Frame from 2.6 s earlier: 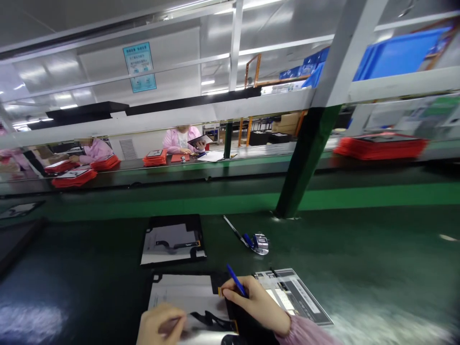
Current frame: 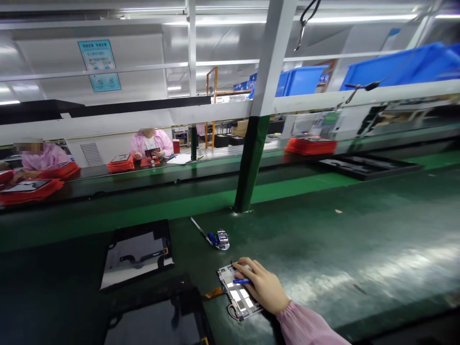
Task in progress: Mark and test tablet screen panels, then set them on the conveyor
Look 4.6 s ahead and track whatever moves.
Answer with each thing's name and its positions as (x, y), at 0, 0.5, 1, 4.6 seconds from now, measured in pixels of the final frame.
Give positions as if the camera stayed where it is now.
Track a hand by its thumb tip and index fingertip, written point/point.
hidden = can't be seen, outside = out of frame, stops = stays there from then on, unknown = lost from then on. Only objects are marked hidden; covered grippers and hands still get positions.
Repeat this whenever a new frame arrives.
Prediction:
tablet screen panel: hidden (155, 341) (151, 295) (173, 326)
blue marker pen: (242, 281) (244, 299) (202, 310) (263, 278)
right hand: (239, 272)/(230, 265) (227, 288)/(219, 263) (196, 299)/(195, 259) (217, 274)/(225, 285)

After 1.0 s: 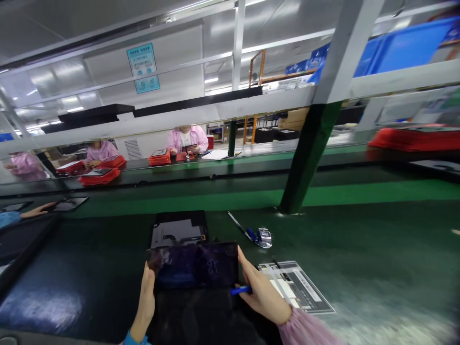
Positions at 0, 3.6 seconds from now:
tablet screen panel: (193, 266) (213, 294)
blue marker pen: (241, 290) (322, 261)
left hand: (147, 266)/(150, 254) (120, 294)/(149, 285)
right hand: (235, 280)/(235, 245) (269, 249)/(275, 263)

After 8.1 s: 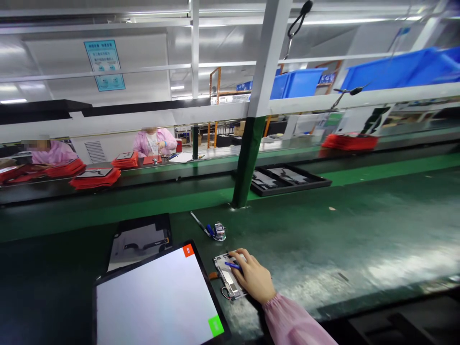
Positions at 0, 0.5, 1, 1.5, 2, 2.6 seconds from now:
tablet screen panel: hidden hidden (164, 333) (166, 324) (167, 319) (165, 316)
blue marker pen: (233, 265) (237, 269) (245, 291) (258, 324) (224, 288) (226, 299)
right hand: (236, 264)/(229, 254) (233, 265)/(225, 257) outside/(215, 342) (234, 296)/(221, 292) (201, 274)/(209, 294) (200, 283)/(213, 305)

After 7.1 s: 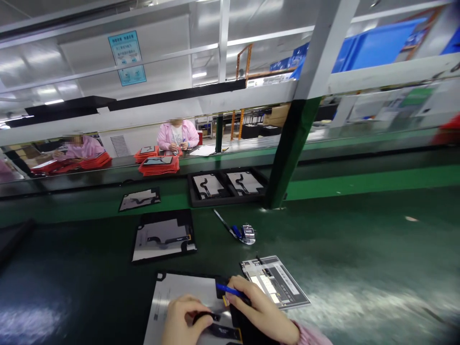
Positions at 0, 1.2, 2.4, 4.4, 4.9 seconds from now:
tablet screen panel: (193, 312) (191, 308) (191, 307) (185, 286) (200, 302)
blue marker pen: (230, 290) (227, 298) (227, 300) (235, 313) (275, 313)
left hand: (210, 316)/(214, 316) (220, 299)/(215, 313) (219, 299)/(216, 310) (137, 289)/(138, 273) (152, 292)/(143, 272)
right hand: (225, 290)/(229, 305) (227, 294)/(228, 305) (225, 293)/(226, 303) (230, 294)/(228, 261) (244, 292)/(238, 262)

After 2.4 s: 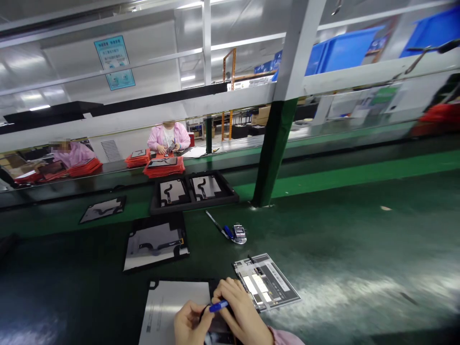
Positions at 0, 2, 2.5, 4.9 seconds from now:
tablet screen panel: (183, 316) (176, 295) (192, 310) hidden
blue marker pen: (219, 306) (228, 318) (265, 315) (251, 286)
left hand: (211, 305)/(209, 317) (127, 302)/(128, 285) (141, 305)/(134, 283) unknown
right hand: (217, 298)/(219, 309) (223, 299)/(219, 264) (235, 296)/(229, 265) (217, 286)/(227, 299)

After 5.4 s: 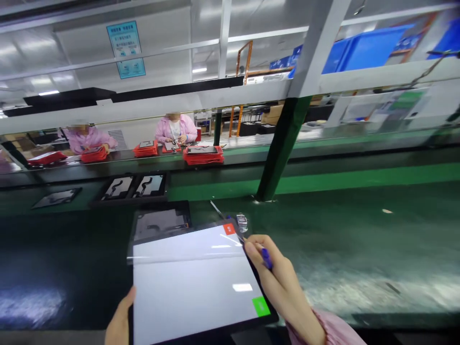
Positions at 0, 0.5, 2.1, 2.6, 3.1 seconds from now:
tablet screen panel: (200, 283) (212, 293) hidden (204, 303) (199, 301)
blue marker pen: (265, 257) (304, 278) (254, 251) (279, 299) (278, 313)
left hand: (139, 284)/(150, 275) (148, 294)/(160, 285) unknown
right hand: (248, 243)/(248, 253) (269, 253)/(272, 258) (256, 252)/(249, 244) (247, 301)/(241, 297) (255, 289)/(241, 284)

